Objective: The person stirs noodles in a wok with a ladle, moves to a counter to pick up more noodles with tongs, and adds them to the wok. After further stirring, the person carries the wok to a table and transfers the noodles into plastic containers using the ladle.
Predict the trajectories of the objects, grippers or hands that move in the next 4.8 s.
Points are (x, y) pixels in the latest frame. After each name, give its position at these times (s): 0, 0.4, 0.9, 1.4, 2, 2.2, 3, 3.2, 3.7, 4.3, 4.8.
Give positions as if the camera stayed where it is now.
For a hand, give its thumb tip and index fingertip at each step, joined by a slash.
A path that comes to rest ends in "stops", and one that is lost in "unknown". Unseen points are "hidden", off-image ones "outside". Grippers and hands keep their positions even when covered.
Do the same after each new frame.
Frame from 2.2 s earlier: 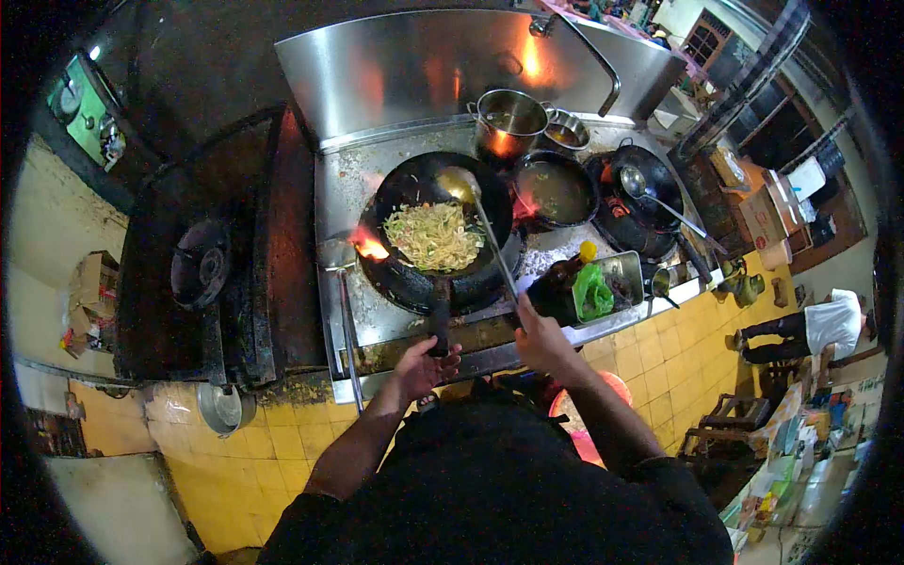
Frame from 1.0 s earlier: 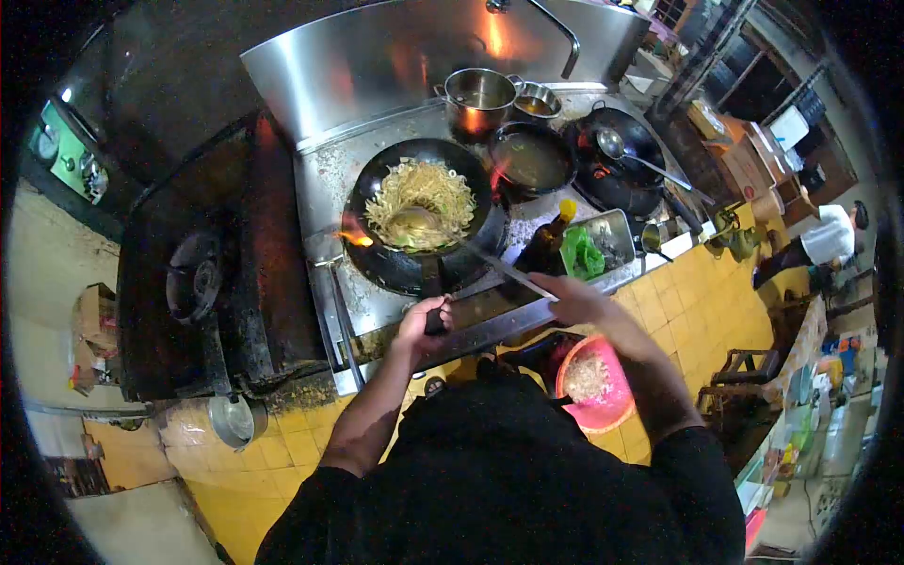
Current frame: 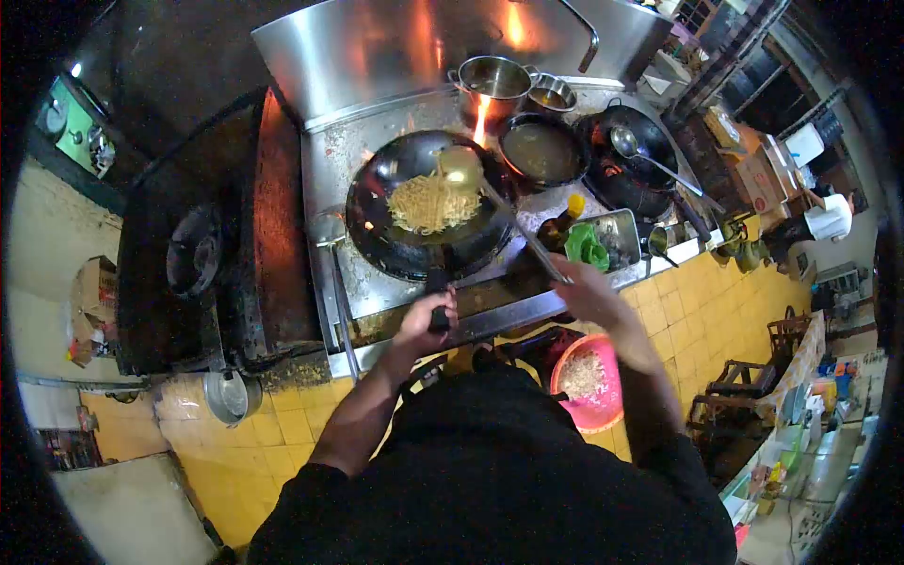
black wok with long handle: (429, 196) (433, 187) (434, 195) (433, 216) (435, 212) (430, 205) (429, 200) (435, 218) (433, 211) (431, 197) (428, 191)
long steel ladle: (501, 209) (462, 208) (484, 235) (498, 260) (506, 234) (526, 229) (501, 219) (507, 212) (513, 267) (513, 229) (482, 222)
stir-fried noodles with vegetables: (432, 203) (430, 196) (438, 200) (432, 224) (431, 202) (422, 203) (427, 207) (438, 206) (429, 183) (431, 201) (420, 194)
left hand: (447, 296)/(452, 292) (451, 284)/(455, 283) (446, 289)/(451, 284) (442, 296)/(450, 294) (447, 339)/(450, 334) (447, 324)/(449, 318) (439, 294)/(440, 296) (450, 357)/(451, 350) (445, 341)/(448, 339) (449, 290)/(452, 283) (449, 288)/(453, 281)
right hand: (557, 285)/(548, 258) (501, 271)/(493, 253) (551, 293)/(536, 269) (598, 322)/(574, 286) (604, 305)/(584, 272) (605, 306)/(592, 275) (576, 260)/(558, 235) (619, 279)/(590, 241) (625, 328)/(588, 288) (607, 279)/(593, 245) (539, 268)/(533, 262)

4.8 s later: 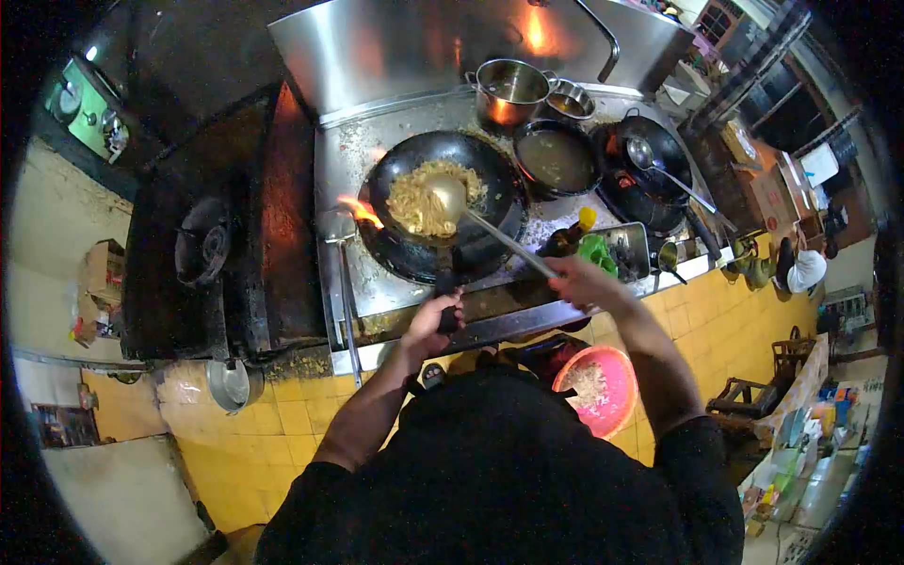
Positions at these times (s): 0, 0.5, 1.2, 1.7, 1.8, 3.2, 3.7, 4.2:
black wok with long handle: (439, 195) (442, 208) (444, 217) (443, 211) (444, 211) (445, 211) (438, 218) (439, 225)
long steel ladle: (492, 230) (505, 217) (521, 286) (516, 262) (507, 241) (514, 270) (484, 268) (499, 264)
stir-fried noodles with vegetables: (431, 199) (441, 209) (448, 201) (440, 221) (439, 201) (439, 227) (434, 218) (433, 204)
left hand: (455, 294)/(460, 287) (445, 314)/(449, 313) (447, 336)/(448, 339) (445, 306)/(452, 309) (450, 321)/(456, 323) (443, 314)/(448, 313) (445, 318)/(444, 328) (451, 356)/(452, 361)
right hand: (546, 280)/(541, 273) (569, 275)/(554, 246) (614, 351)/(588, 310) (612, 325)/(586, 294) (597, 306)/(577, 276) (621, 341)/(594, 302) (569, 346)/(548, 305) (575, 358)/(562, 322)

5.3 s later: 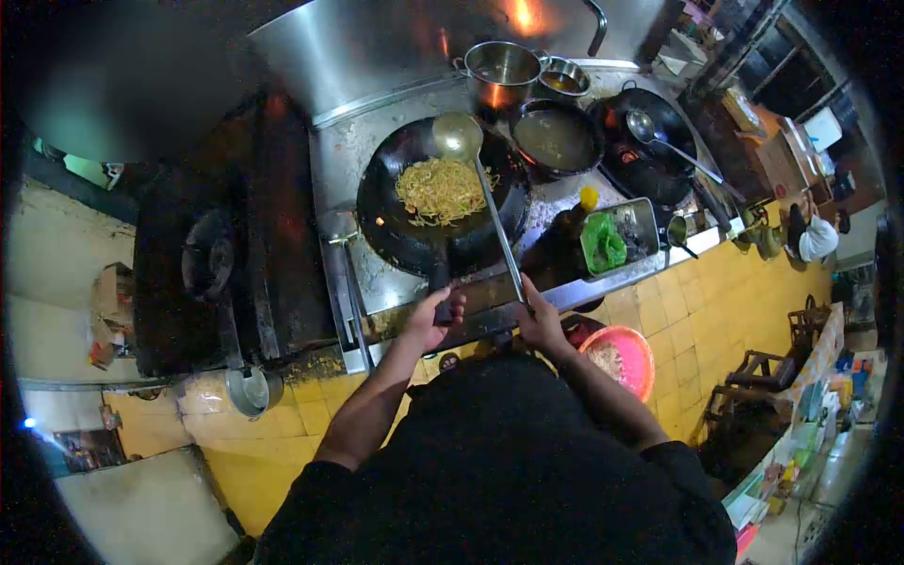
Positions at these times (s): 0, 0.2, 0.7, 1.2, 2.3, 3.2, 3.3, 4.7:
left hand: (445, 287)/(453, 285) (439, 297)/(448, 298) (462, 379)/(465, 380) (526, 483)/(523, 481) (405, 473)/(401, 477) (409, 449)/(412, 458) (417, 458)/(418, 465) outside
right hand: (518, 302)/(522, 273) (516, 264)/(513, 248) (549, 462)/(547, 463) outside/(443, 563) (548, 543)/(553, 540) (543, 506)/(543, 505) (541, 509)/(540, 508) outside

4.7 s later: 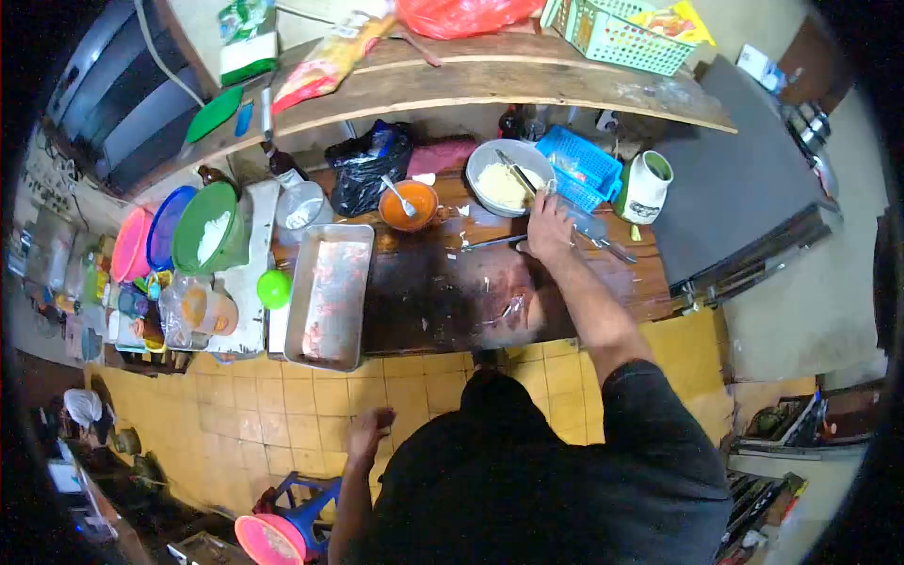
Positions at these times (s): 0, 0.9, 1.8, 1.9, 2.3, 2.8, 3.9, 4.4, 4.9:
metal tongs with black grips: (520, 177) (531, 171) (563, 161) (564, 148) (590, 141) (552, 165) (577, 144) (562, 149) (560, 162)
bunch of pale boiled noodles: (501, 185) (501, 185) (514, 166) (514, 157) (513, 149) (510, 167) (513, 166) (497, 168) (512, 145)
left hand: (374, 405)/(390, 406) (502, 217)/(498, 204) (503, 203)/(506, 210) (498, 227)/(499, 227) (515, 237)/(510, 217) (432, 309)/(442, 311) (414, 511)/(420, 503) (402, 521)/(409, 515) (377, 445)/(385, 436)
right hand: (524, 238)/(547, 189) (555, 180)/(553, 166) (593, 167)/(587, 149) (598, 156)/(597, 140) (605, 153)/(609, 144) (585, 184)/(590, 170) (578, 144)/(581, 157) (561, 148)/(567, 160) (571, 174)/(582, 176)

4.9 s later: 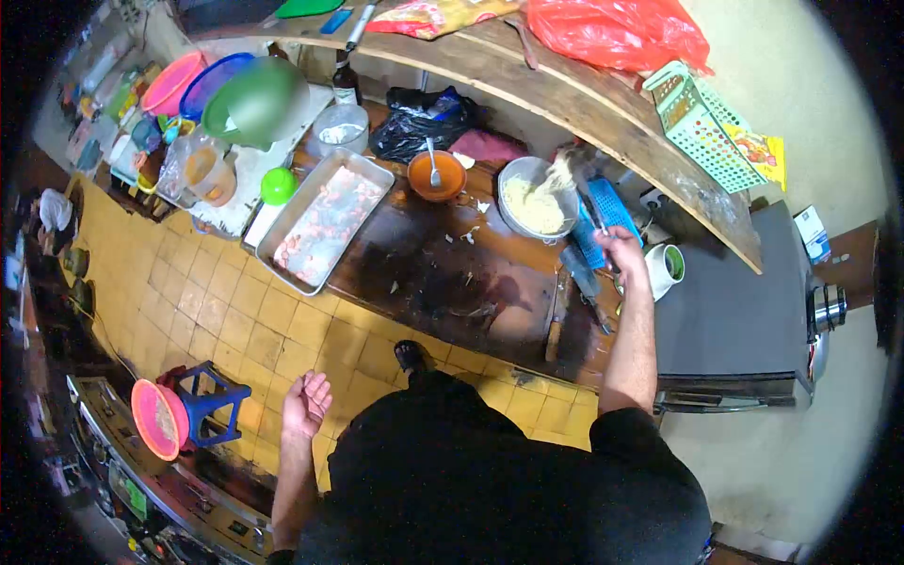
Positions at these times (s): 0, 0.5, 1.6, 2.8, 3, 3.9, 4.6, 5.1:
metal tongs with black grips: (592, 212) (544, 207) (560, 222) outside outside (462, 353) (516, 198) hidden
bunch of pale boiled noodles: (558, 174) (527, 201) (551, 174) outside outside stops
left hand: (297, 375)/(309, 371) (308, 366)/(320, 364) (294, 504)/(302, 493) (398, 560)/(396, 554) (390, 559)/(391, 553) (317, 536)/(324, 536) (292, 497)/(300, 498) (291, 527)/(298, 523)
right hand: (596, 227)/(604, 234) (563, 226)/(573, 214) (564, 230)/(561, 246) outside outside (446, 382)/(472, 373) (539, 218)/(551, 226) (202, 480)/(195, 472)

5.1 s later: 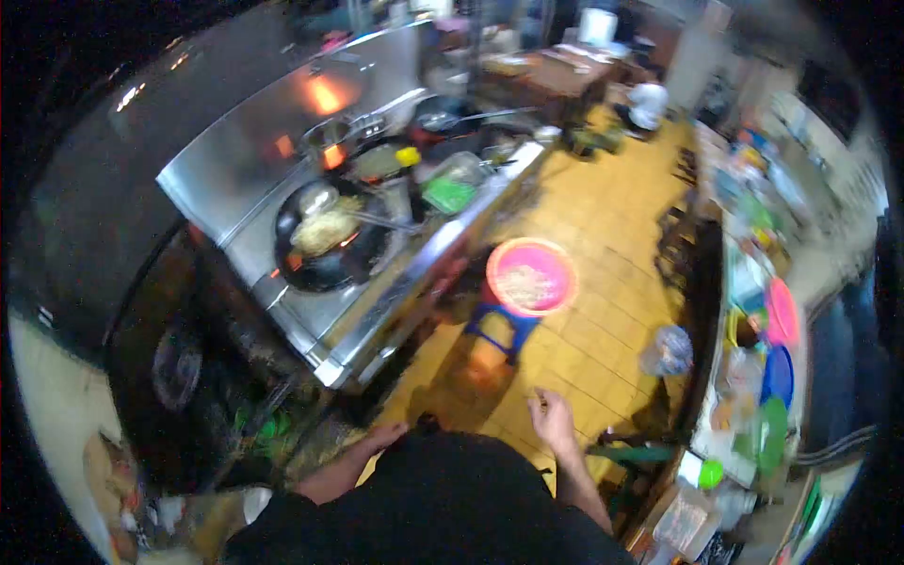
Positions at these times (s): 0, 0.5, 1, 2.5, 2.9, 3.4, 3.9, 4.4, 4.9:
long steel ladle: (353, 215) (360, 218) (354, 218) (377, 217) (377, 210) (361, 234) (344, 220) (375, 222) (369, 205)
stir-fried noodles with vegetables: (325, 230) (325, 230) (328, 217) (322, 206) (319, 208) (314, 220) (316, 223) (315, 217) (325, 213)
left hand: (405, 423)/(404, 426) (353, 376)/(363, 375) (341, 264)/(355, 263) (381, 270)/(381, 270) (380, 264)/(381, 264) (362, 245)/(361, 245) (358, 245)/(360, 245) (358, 244)/(360, 247) (365, 258)/(369, 261)
right hand: (535, 402)/(541, 391) (398, 218)/(400, 210) (409, 196)/(389, 186) (438, 182)/(409, 175) (436, 179)/(410, 172) (376, 206)/(373, 211) (391, 208)/(373, 195) (394, 194)/(387, 199) (417, 178)/(398, 174)

